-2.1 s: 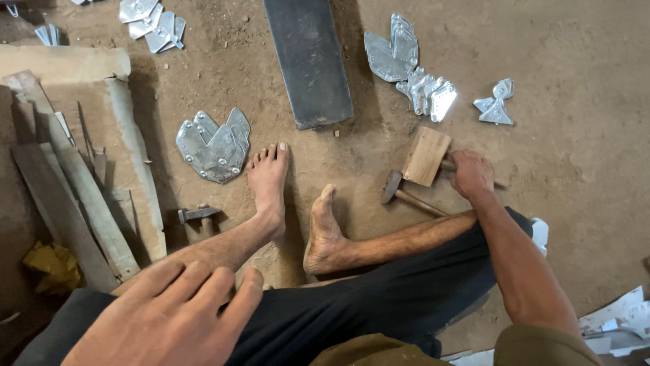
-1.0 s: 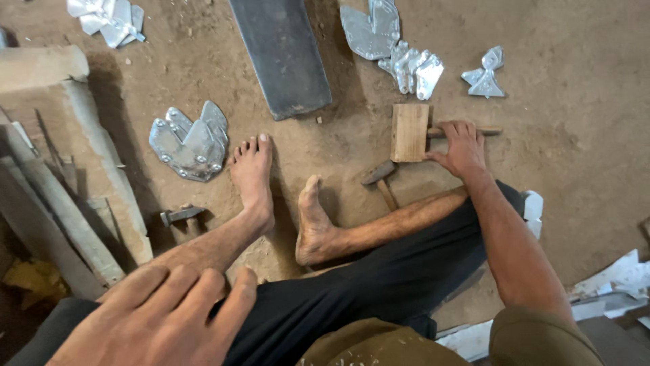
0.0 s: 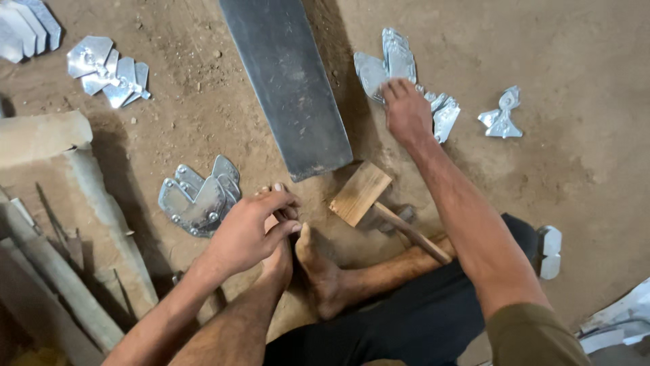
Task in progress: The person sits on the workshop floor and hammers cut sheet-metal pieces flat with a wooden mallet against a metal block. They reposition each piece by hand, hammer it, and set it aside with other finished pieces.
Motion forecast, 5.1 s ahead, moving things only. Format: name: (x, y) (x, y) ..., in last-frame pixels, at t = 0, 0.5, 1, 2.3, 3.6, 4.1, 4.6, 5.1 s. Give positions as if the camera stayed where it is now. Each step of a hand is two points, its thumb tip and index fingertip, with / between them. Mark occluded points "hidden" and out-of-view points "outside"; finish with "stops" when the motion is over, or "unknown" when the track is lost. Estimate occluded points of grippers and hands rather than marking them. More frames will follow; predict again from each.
wooden mallet: (362, 194) (362, 194) (419, 189) (339, 132) (359, 118) (303, 104) (291, 132) (285, 132)
V-notched shiny metal plate: (384, 74) (339, 190) (305, 141) (302, 125) (305, 152) (314, 152) stops
left hand: (289, 231)/(289, 213) (306, 186)/(308, 167) (284, 140)/(281, 130) (280, 138)/(288, 128) (278, 144)/(270, 122) (290, 141)/(283, 122) stops
right hand: (381, 99)/(375, 70) (361, 196)/(360, 181) (448, 238)/(450, 237) (382, 196)/(398, 199) (390, 195)/(386, 205) (367, 181)/(375, 191) (356, 178)/(371, 171) (351, 181)/(371, 180)

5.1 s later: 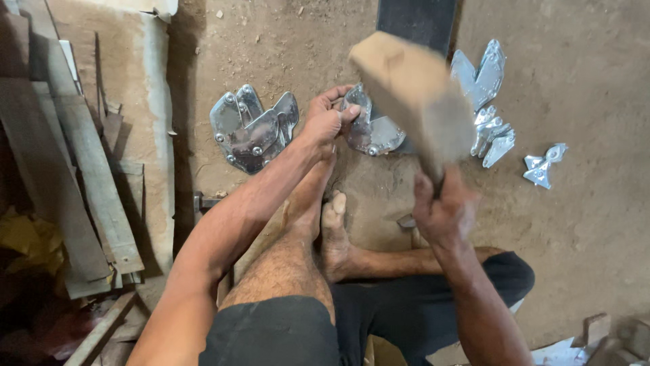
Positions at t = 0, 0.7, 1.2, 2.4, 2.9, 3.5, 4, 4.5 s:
wooden mallet: (414, 99) (390, 90) (497, 126) (457, 134) (477, 113) (468, 101) (503, 113) (470, 86)
V-notched shiny metal plate: (369, 132) (369, 130) (385, 122) (404, 117) (400, 119) (406, 117) (406, 111) (406, 109)
left hand: (363, 103)/(364, 83) (361, 103)/(362, 82) (372, 103)/(362, 66) (374, 146)/(408, 110) (364, 143)/(395, 113) (375, 140)/(407, 109) (381, 150)/(404, 105) (384, 149)/(405, 101)
right hand: (414, 170)/(430, 177) (411, 171)/(429, 180) (455, 198)/(441, 204) (436, 201)/(420, 199) (453, 193)/(441, 189) (455, 183)/(454, 193) (459, 191)/(449, 196) (450, 172)/(451, 183)

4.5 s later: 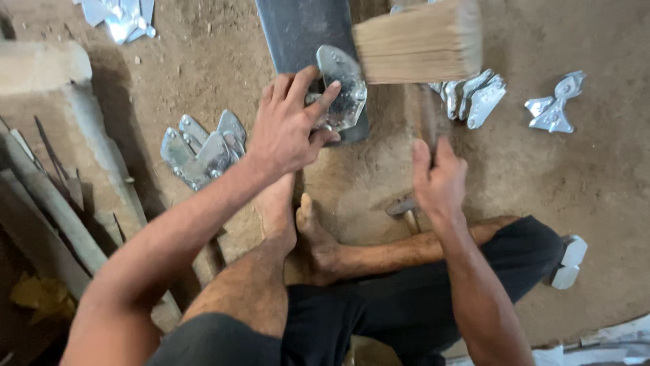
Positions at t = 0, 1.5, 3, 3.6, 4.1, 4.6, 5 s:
wooden mallet: (416, 44) (435, 111) (434, 97) (420, 108) (427, 103) (529, 77) (481, 60)
V-notched shiny metal plate: (341, 95) (341, 108) (345, 93) (346, 93) (340, 87) (342, 86) (321, 80)
left hand: (333, 142)/(334, 87) (329, 162)/(337, 84) (336, 125)/(342, 73) (336, 119)/(347, 68) (340, 110)/(335, 56) (344, 105)/(335, 53) (318, 85)/(283, 47)
right hand: (420, 147)/(429, 159) (422, 190)/(418, 207) (429, 188)/(423, 197) (428, 191)/(435, 196) (419, 189)/(418, 205) (443, 167)/(436, 175) (441, 176)/(452, 167)

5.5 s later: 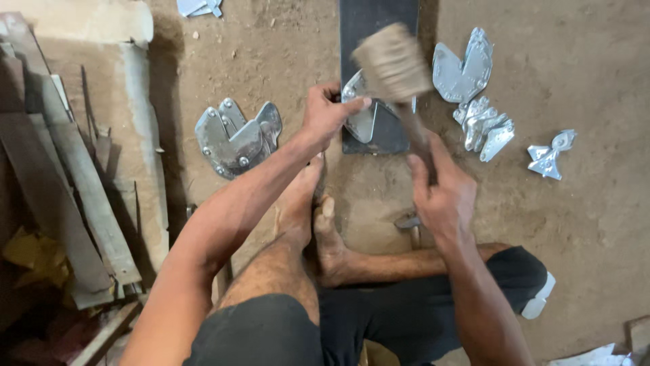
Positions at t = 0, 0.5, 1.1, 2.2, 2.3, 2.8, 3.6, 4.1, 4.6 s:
wooden mallet: (393, 65) (404, 165) (393, 175) (393, 175) (393, 175) (393, 175) (397, 69) (456, 125) (426, 102)
V-notched shiny metal plate: (361, 102) (371, 96) (250, 152) (245, 148) stops
V-notched shiny metal plate: (462, 76) (462, 76) (462, 76) (461, 69) (490, 79) (358, 111) (364, 112) (358, 106) (355, 97)
left hand: (373, 97)/(367, 94) (353, 88)/(350, 84) (247, 174)/(243, 169) (305, 162)/(306, 146) (316, 159)/(317, 138) (338, 108)/(337, 101) (341, 112)/(335, 118) (351, 96)/(341, 83) (336, 107)/(341, 98)
right hand: (421, 164)/(439, 136) (424, 232)/(437, 212) (442, 168)/(454, 158) (466, 91)/(472, 87) (492, 100)/(494, 109) (406, 219)/(423, 203) (424, 148)/(438, 152) (432, 183)/(441, 174) (421, 181)/(435, 191)

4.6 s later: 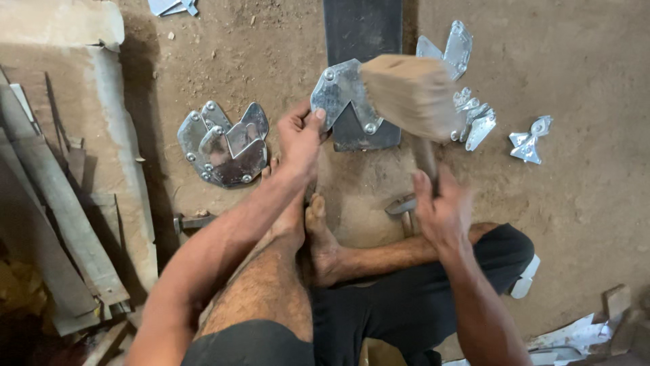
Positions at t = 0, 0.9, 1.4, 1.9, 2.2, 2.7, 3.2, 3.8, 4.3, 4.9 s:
wooden mallet: (411, 96) (496, 129) (491, 109) (427, 58) (382, 52) (364, 92) (376, 101) (352, 95) (360, 73) (437, 114)
V-notched shiny metal plate: (343, 94) (351, 131) (341, 129) (347, 130) (348, 128) (346, 133) (344, 132) (342, 135) (342, 130) (368, 112)
left hand: (323, 105)/(327, 96) (384, 111)/(401, 102) (324, 115)/(318, 86) (332, 110)/(337, 79) (334, 106)/(336, 76) (335, 104)/(336, 74) (335, 103)/(333, 74) (334, 102)/(336, 77) (327, 107)/(324, 81) (343, 147)/(372, 109)
right hand: (412, 175)/(426, 183) (454, 202)/(434, 211) (434, 190)/(425, 196) (412, 165)/(422, 144) (399, 153)/(407, 132) (394, 162)/(403, 134) (391, 167)/(402, 137) (389, 171)/(399, 143) (399, 155)/(410, 133) (430, 186)/(416, 179)

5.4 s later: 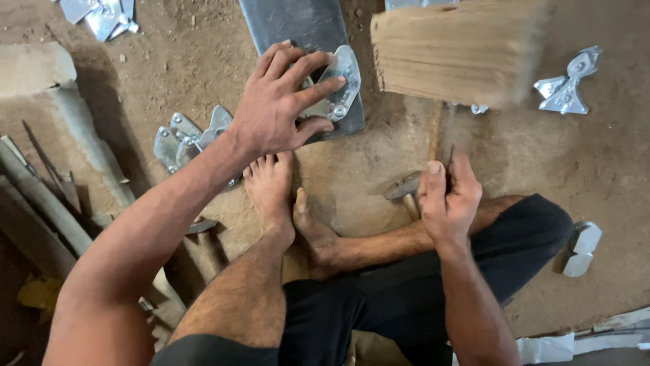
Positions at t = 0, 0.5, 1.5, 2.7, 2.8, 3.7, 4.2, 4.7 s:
wooden mallet: (457, 53) (430, 44) (397, 29) (427, 86) (465, 77) (418, 81) (432, 87) (402, 35)
left hand: (326, 130)/(338, 85) (334, 130)/(341, 77) (339, 132)/(329, 71) (324, 137)/(339, 60) (324, 137)/(339, 61) (325, 135)/(340, 57) (323, 154)/(335, 72) (329, 147)/(330, 66)
right hand: (428, 157)/(425, 153) (427, 145)/(427, 148) (426, 134)/(435, 120) (428, 177)/(427, 190) (440, 180)/(439, 190) (429, 172)/(438, 172) (424, 174)/(423, 186) (427, 140)/(435, 132)

